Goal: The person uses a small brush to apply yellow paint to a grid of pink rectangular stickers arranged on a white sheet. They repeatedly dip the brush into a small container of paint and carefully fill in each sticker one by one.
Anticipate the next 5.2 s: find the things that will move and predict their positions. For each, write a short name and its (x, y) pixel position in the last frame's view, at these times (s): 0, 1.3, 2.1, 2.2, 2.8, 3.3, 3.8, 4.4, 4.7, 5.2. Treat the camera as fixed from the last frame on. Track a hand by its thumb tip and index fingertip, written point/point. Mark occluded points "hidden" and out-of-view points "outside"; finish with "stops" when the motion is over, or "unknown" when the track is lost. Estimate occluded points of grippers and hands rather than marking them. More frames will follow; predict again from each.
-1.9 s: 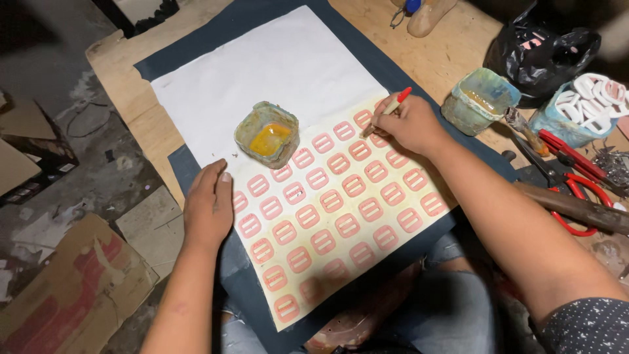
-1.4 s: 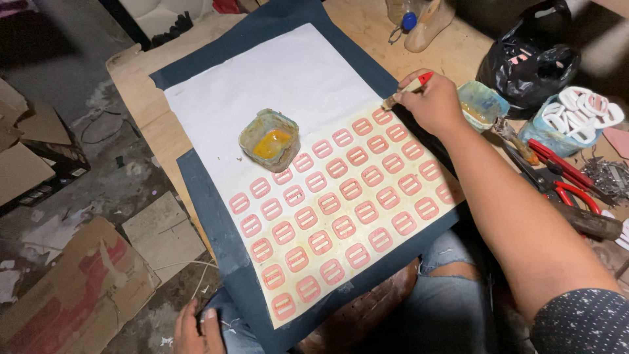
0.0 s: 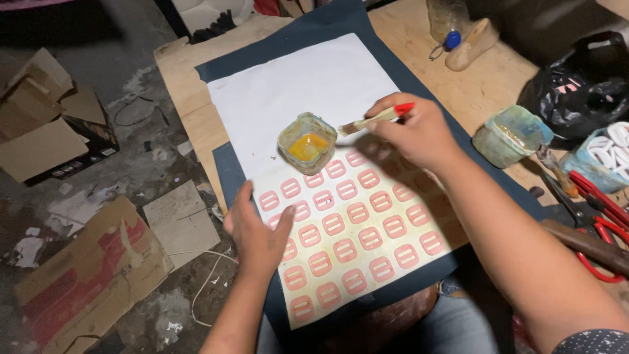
small brush with red-tipped handle: (377, 118) (403, 130) (401, 111) (400, 115) (411, 122) (408, 117) (398, 123) (383, 122) (385, 142) (384, 129)
left hand: (291, 214)/(248, 186) (245, 264)/(223, 256) (273, 268)/(258, 265) (271, 266)/(257, 264) (271, 244)/(268, 232) (342, 202)/(345, 184) (340, 198)/(345, 191) stops
right hand: (376, 129)/(374, 120) (396, 129)/(400, 129) (392, 118)/(402, 114) (391, 124)/(398, 120) (402, 125)/(404, 121) (397, 119)/(401, 118) (392, 131)/(397, 130) (377, 132)/(377, 129) (380, 151)/(376, 150) (378, 136)/(382, 135)

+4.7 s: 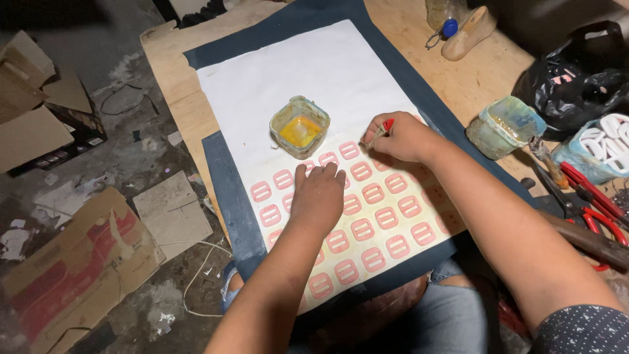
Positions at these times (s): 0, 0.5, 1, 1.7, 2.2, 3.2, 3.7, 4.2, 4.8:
small brush with red-tipped handle: (379, 133) (378, 120) (391, 115) (397, 110) (371, 103) (383, 118) (380, 128) (379, 133) (378, 155)
right hand: (374, 142)/(371, 141) (373, 127)/(376, 126) (381, 123)/(388, 124) (386, 118)/(393, 121) (361, 114)/(360, 109) (373, 125)/(376, 128) (370, 138)/(375, 140) (374, 144)/(371, 143) (369, 164)/(365, 160)

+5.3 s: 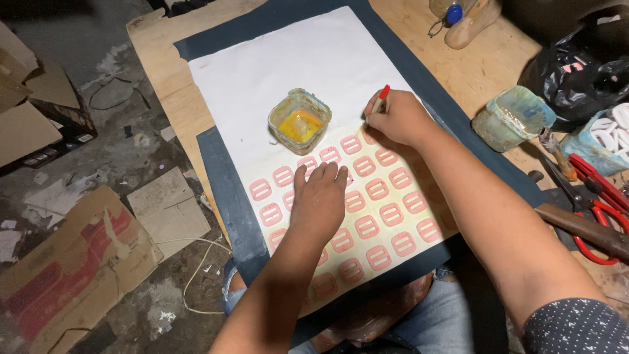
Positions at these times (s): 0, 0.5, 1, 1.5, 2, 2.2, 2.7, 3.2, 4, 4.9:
small brush with red-tipped handle: (377, 105) (392, 97) (384, 115) (386, 124) (402, 123) (391, 127) (396, 103) (385, 106) (390, 98) (397, 120)
left hand: (333, 191)/(341, 168) (332, 190)/(342, 169) (336, 188)/(342, 169) (334, 191)/(343, 170) (334, 191)/(343, 169) (335, 189)/(342, 169) (336, 189)/(342, 169) (335, 190)/(343, 169) (335, 191)/(343, 169) (324, 182)/(311, 160)
right hand: (370, 120)/(371, 117) (384, 111)/(392, 109) (376, 122)/(376, 126) (376, 137)/(375, 137) (391, 132)/(390, 128) (386, 133)/(384, 129) (384, 116)/(383, 115) (372, 120)/(372, 122) (378, 110)/(388, 113) (389, 129)/(390, 125)

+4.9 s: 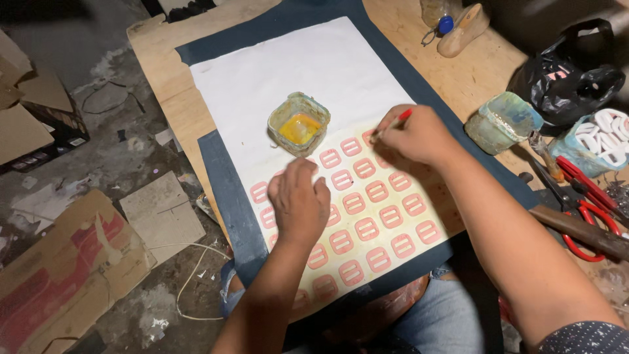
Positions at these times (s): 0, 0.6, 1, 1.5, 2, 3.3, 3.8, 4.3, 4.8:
small brush with red-tipped handle: (392, 125) (390, 136) (353, 149) (373, 122) (368, 113) (363, 102) (360, 141) (361, 127) (365, 136)
small square container of yellow paint: (299, 124) (319, 130) (331, 147) (285, 124) stops
left hand: (321, 185)/(309, 163) (323, 163)/(283, 111) (335, 177)/(301, 131) (303, 152)/(241, 118) (343, 240)/(340, 219) (327, 239)/(336, 226) stops
right hand: (385, 134)/(385, 130) (384, 142)/(383, 133) (348, 152)/(347, 143) (370, 113)/(373, 115) (360, 112)/(371, 113) (353, 103)/(368, 98) (357, 151)/(357, 145) (358, 137)/(361, 130) (365, 145)/(365, 140)

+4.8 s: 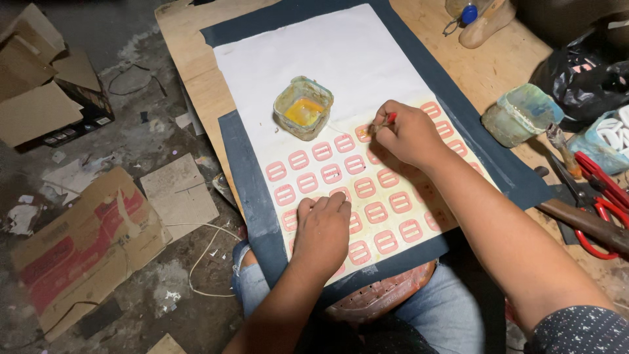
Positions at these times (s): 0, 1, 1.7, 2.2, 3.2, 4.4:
small brush with red-tipped handle: (381, 124) (394, 108) (405, 113) (390, 100) (371, 123) (359, 104)
right hand: (381, 133)/(381, 128) (385, 112)/(398, 108) (397, 114)/(408, 114) (383, 100)/(386, 100) (365, 132)/(364, 127) (352, 111)/(353, 110)

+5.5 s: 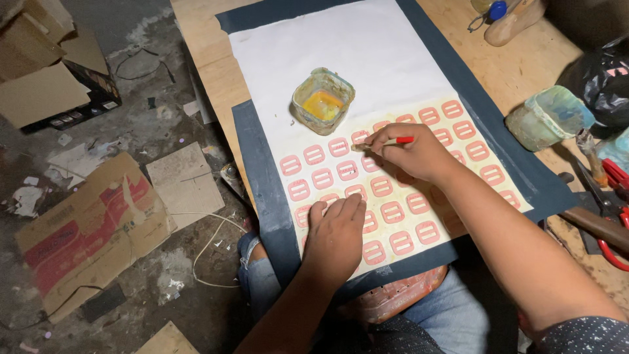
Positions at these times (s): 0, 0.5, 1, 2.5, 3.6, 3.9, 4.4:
small brush with red-tipped handle: (384, 144) (381, 142) (391, 122) (385, 122) (374, 110) (387, 103) (414, 106)
right hand: (383, 150)/(377, 150) (377, 150)/(372, 147) (377, 129)/(380, 125) (384, 132)/(376, 132) (371, 123)/(369, 117) (381, 113)/(381, 108) (404, 113)/(404, 111)

